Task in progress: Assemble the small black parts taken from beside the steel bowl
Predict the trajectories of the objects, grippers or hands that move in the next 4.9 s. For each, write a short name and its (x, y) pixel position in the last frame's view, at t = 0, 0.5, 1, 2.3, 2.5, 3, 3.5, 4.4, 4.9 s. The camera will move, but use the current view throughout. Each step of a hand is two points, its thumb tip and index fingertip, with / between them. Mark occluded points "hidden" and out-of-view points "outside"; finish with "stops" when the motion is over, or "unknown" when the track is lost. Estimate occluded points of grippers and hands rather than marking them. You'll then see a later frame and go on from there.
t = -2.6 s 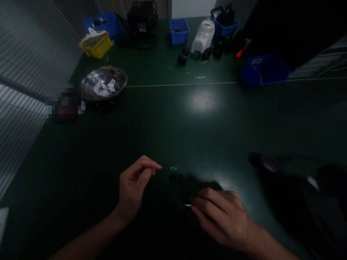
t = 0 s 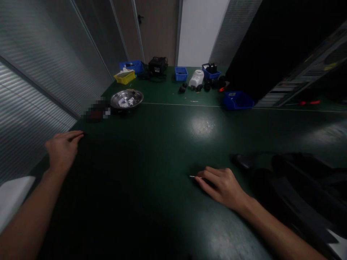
small black plastic part: (83, 134) (84, 135) (82, 134) (87, 134) (87, 134) (87, 136) (87, 137) (88, 139) (146, 154)
left hand: (83, 135)/(84, 133) (82, 136)/(83, 133) (79, 137)/(81, 131) (86, 136)/(84, 133) (85, 136)/(84, 132) (87, 137)/(84, 135) (87, 139)/(83, 136) (89, 140)/(86, 139) (147, 155)/(147, 152)

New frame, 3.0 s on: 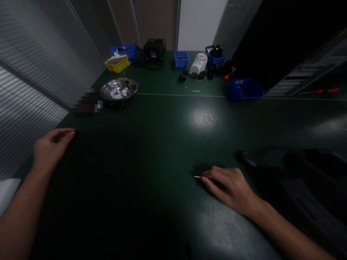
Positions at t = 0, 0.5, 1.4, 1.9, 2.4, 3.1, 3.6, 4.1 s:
small screwdriver: (202, 177) (201, 177) (201, 176) (197, 174) (195, 186) (194, 186) (192, 185) (191, 186)
small black plastic part: (75, 132) (76, 133) (75, 136) (142, 152) (175, 181) (176, 183) stops
left hand: (75, 134)/(73, 131) (75, 135)/(72, 132) (76, 137)/(74, 136) (141, 154)/(142, 150) (182, 186)/(185, 178) (183, 186)/(185, 183) (185, 186)/(185, 183) (185, 188)/(190, 186)
right hand: (206, 181)/(201, 181) (206, 181)/(201, 181) (205, 180)/(201, 181) (202, 178)/(197, 179) (200, 189)/(196, 190) (198, 190)/(194, 190) (196, 190)/(193, 190) (194, 190)/(191, 191)

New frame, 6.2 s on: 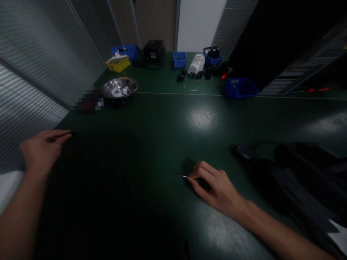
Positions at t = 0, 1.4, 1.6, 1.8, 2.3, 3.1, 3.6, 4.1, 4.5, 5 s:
small screwdriver: (189, 178) (190, 178) (190, 179) (190, 179) (190, 178) (190, 178) (191, 166) (194, 167) (193, 167) (191, 169)
small black plastic part: (72, 134) (71, 134) (71, 134) (70, 134) (71, 133) (70, 134) (175, 162) (176, 163) (176, 163) (176, 166)
left hand: (70, 135)/(68, 133) (70, 135)/(67, 133) (68, 135)/(64, 135) (68, 135)/(64, 134) (70, 134)/(69, 131) (69, 135)/(66, 134) (177, 165)/(178, 165) (181, 166)/(185, 163) (181, 167)/(185, 164) (183, 170)/(186, 167)
right hand: (192, 181)/(190, 182) (193, 181)/(192, 183) (193, 182)/(192, 183) (193, 181)/(192, 183) (193, 182)/(191, 183) (193, 181)/(191, 183) (193, 169)/(193, 171) (195, 170)/(194, 172) (195, 170)/(193, 173) (193, 172)/(191, 173)

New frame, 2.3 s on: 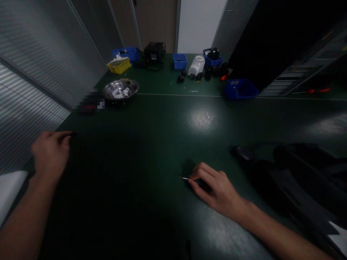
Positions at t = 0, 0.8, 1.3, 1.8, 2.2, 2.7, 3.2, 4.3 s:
small screwdriver: (190, 179) (190, 179) (191, 167) (194, 168) (193, 168) (191, 170) (191, 170) (194, 173)
small black plastic part: (73, 134) (72, 135) (175, 162) (176, 164) (175, 164) (176, 167) stops
left hand: (72, 135)/(71, 132) (71, 136)/(68, 135) (177, 166)/(178, 166) (180, 167)/(185, 164) (181, 168)/(185, 165) (183, 171)/(186, 168) (183, 170)/(187, 168) (182, 171)/(185, 170)
right hand: (193, 183)/(191, 184) (192, 182)/(191, 183) (193, 170)/(192, 172) (195, 171)/(193, 173) (194, 171)/(193, 174) (193, 173)/(191, 174) (192, 172)/(191, 173) (197, 176)/(195, 179)

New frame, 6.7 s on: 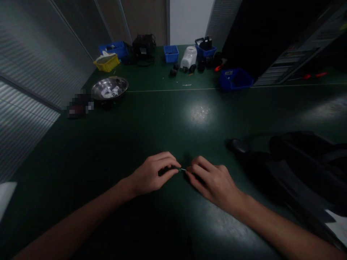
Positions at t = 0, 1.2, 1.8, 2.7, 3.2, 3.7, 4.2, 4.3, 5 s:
small black plastic part: (172, 169) (176, 166) (129, 135) (76, 135) stops
tiny green circuit board: (178, 170) (177, 159) hidden hidden hidden hidden hidden hidden hidden
left hand: (176, 171)/(182, 169) (177, 170)/(182, 165) (128, 140)/(128, 130) (73, 136)/(71, 135) (74, 137)/(74, 132) (74, 137)/(72, 133) (76, 134)/(71, 133) (75, 134)/(70, 133) (75, 136)/(72, 135)

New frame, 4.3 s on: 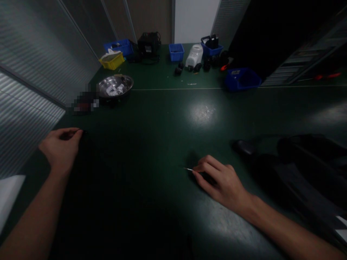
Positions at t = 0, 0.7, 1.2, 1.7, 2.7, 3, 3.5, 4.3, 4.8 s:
small screwdriver: (194, 170) (194, 171) (194, 171) (193, 170) (189, 182) (188, 183) (187, 184) (181, 190) (190, 183)
small black plastic part: (83, 132) (82, 133) (83, 134) (108, 133) (174, 182) (174, 182) (175, 183) (174, 186) (174, 179)
left hand: (82, 131)/(76, 129) (81, 132)/(79, 131) (82, 133)/(77, 132) (108, 138)/(106, 135) (177, 185)/(181, 181) (177, 185)/(182, 182) (178, 187)/(183, 182) (178, 185)/(183, 183) (174, 184)/(183, 179)
right hand: (197, 173)/(194, 174) (198, 174)/(194, 174) (197, 174)/(195, 174) (196, 174)/(194, 175) (192, 186)/(191, 189) (192, 186)/(191, 189) (190, 188)/(189, 189) (184, 193)/(183, 194) (194, 185)/(192, 187)

